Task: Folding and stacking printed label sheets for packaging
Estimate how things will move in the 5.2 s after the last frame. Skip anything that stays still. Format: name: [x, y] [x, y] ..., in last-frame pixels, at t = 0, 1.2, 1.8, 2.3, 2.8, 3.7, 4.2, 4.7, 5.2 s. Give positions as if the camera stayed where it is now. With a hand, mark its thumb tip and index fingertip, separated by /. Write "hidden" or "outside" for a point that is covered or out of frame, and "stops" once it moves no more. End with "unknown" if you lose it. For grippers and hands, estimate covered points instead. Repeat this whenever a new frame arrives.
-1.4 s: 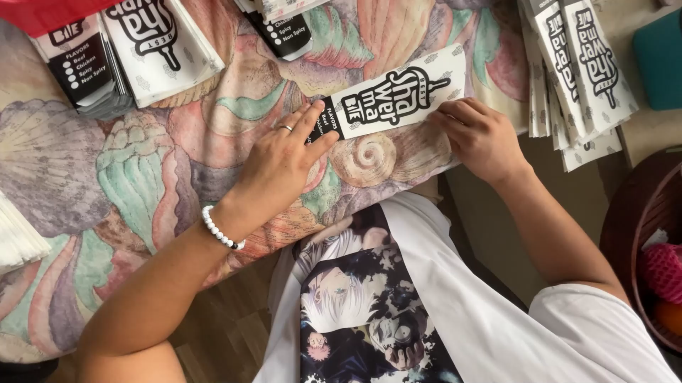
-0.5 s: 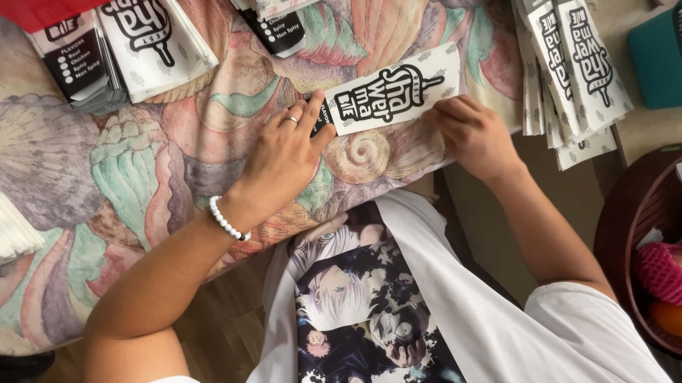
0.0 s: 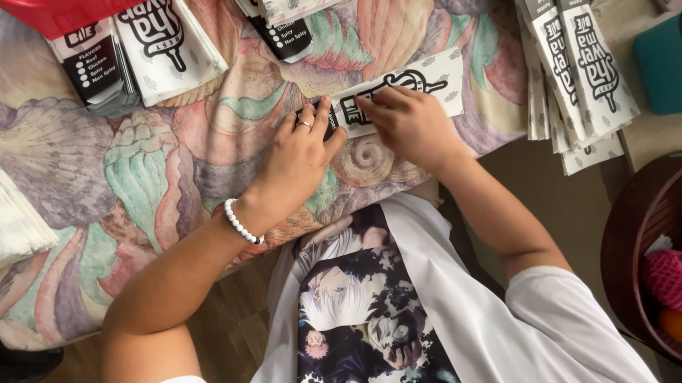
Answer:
folded printed shawarma wrapper: [384, 102] [380, 100] [378, 100] [379, 100] [380, 96] [375, 99] [386, 100] [369, 101] [437, 145]
stack of folded shawarma wrappers: [578, 64] [578, 64] [578, 64] [578, 64] [578, 64] [578, 64] [578, 64] [548, 64] [532, 72]
left hand: [323, 143]/[335, 134] [317, 150]/[363, 125] [316, 136]/[343, 138] [325, 131]/[344, 127] [346, 130]/[351, 126] [324, 141]/[378, 123] [318, 134]/[329, 112] [317, 147]/[310, 106] [377, 82]/[393, 54]
right hand: [369, 110]/[359, 109] [401, 128]/[388, 119] [446, 118]/[437, 121] [439, 120]/[431, 117] [371, 95]/[352, 86] [432, 126]/[422, 126] [570, 32]/[611, 3] [530, 39]/[570, 42] [504, 49]/[553, 9]

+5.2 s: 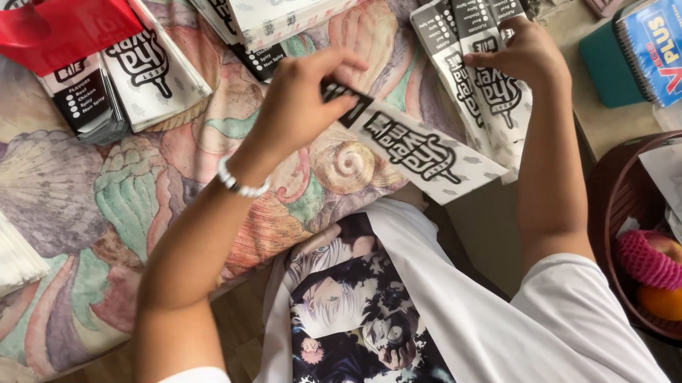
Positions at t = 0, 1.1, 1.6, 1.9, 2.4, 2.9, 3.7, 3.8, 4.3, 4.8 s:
stack of folded shawarma wrappers: [488, 77] [509, 38] [455, 54] [452, 45] [498, 51] [463, 54] [499, 61] [503, 59] [492, 43] [478, 41]
left hand: [350, 94]/[361, 68] [437, 58]/outside [440, 72]/outside [426, 46]/[407, 32] [444, 78]/[421, 45] [424, 74]/[422, 66] [456, 119]/[430, 22] [457, 107]/[428, 35] [448, 96]/[418, 52] [438, 83]/[404, 83]
right hand: [465, 59]/[504, 22] [442, 21]/outside [485, 49]/outside [494, 2]/outside [480, 46]/[508, 26] [486, 51]/[520, 16] [551, 94]/[515, 24] [542, 84]/[498, 26] [502, 104]/[470, 49] [449, 86]/[444, 73]

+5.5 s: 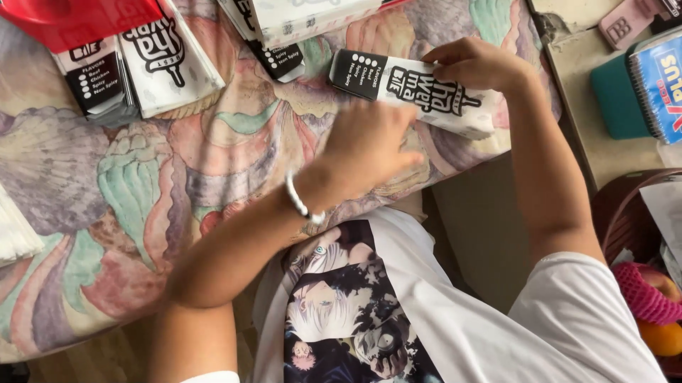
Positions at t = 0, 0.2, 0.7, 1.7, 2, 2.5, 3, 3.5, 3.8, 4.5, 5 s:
stack of folded shawarma wrappers: [413, 89] [417, 91] [419, 94] [416, 92] [417, 92] [416, 94] [417, 96] stops
left hand: [419, 160]/[398, 146] [374, 130]/[400, 40] [365, 117]/[371, 82] [371, 103]/[393, 83] [375, 103]/[388, 68] [396, 106]/[393, 83] [401, 103]/[401, 60] [396, 110]/[399, 67] [386, 118]/[388, 86] [374, 118]/[383, 94] [377, 114]/[385, 96]
right hand: [438, 73]/[423, 64] [436, 74]/[418, 66] [432, 130]/[433, 51] [417, 114]/[413, 73] [418, 115]/[406, 72] [421, 119]/[401, 70] [426, 129]/[419, 69] [463, 140]/[454, 74] [462, 138]/[455, 79] [459, 138]/[455, 74] [458, 140]/[453, 73]

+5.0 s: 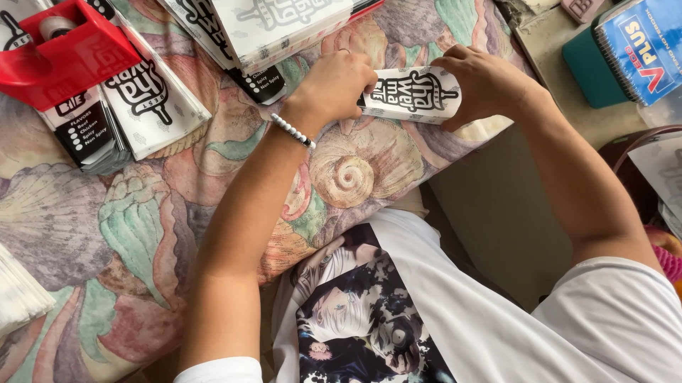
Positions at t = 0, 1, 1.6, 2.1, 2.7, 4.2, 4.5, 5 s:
stack of folded shawarma wrappers: [403, 94] [492, 47] [492, 52] [491, 53] [497, 51] [515, 51] [513, 49] [495, 47]
left hand: [361, 117]/[366, 99] [402, 144]/[397, 79] [400, 143]/[397, 79] [399, 144]/[396, 79] [399, 146]/[397, 82] [407, 141]/[397, 81] [411, 138]/[401, 83] [276, 32]/[259, 12]
right hand: [444, 131]/[429, 67] [491, 103]/[533, 89] [492, 108]/[545, 49] [493, 113]/[553, 42] [465, 46]/outside [460, 9]/outside [456, 9]/outside [291, 40]/[281, 3]

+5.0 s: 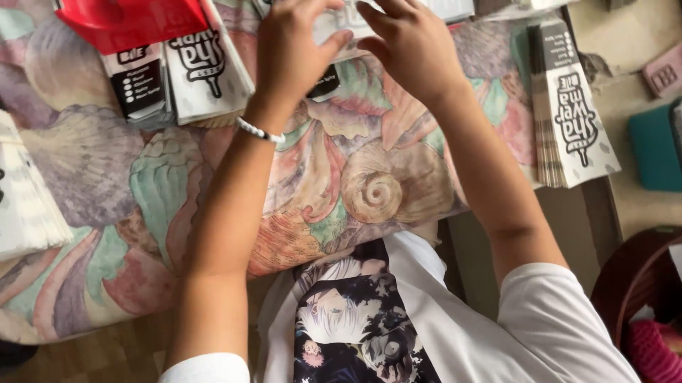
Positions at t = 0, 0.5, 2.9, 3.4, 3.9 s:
unfolded printed wrapper sheet: [357, 16] [355, 20] [349, 8] [356, 3] outside
left hand: [348, 33]/[338, 10] [322, 32]/[319, 30] outside/[301, 2] unknown
right hand: [360, 43]/[361, 4] [341, 38]/[335, 22] unknown

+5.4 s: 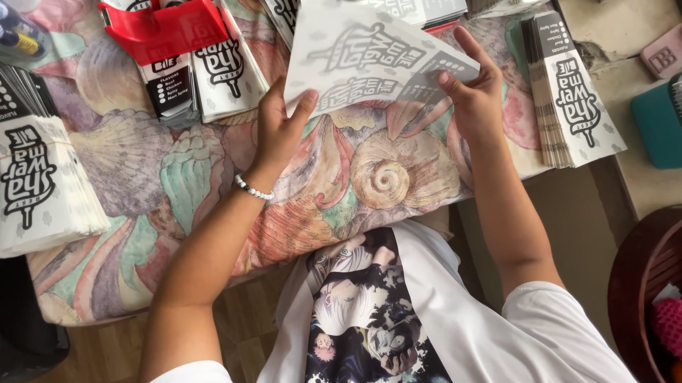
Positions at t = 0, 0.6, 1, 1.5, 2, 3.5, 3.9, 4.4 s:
unfolded printed wrapper sheet: [375, 62] [375, 71] [364, 71] [372, 92] [376, 166] [374, 168] [374, 168] [380, 170]
left hand: [314, 92]/[313, 75] [312, 94]/[316, 76] [314, 95]/[319, 80] [331, 130]/[330, 98] [329, 116]/[327, 98] [330, 117]/[319, 126] [322, 122]/[326, 117] [314, 117]/[314, 129]
right hand: [439, 78]/[457, 31] [453, 70]/[470, 20] [400, 37]/[411, 19] [411, 29]/[411, 36] [366, 113]/[366, 116] [378, 126]/[350, 120] [375, 124]/[339, 120] [375, 118]/[340, 122]

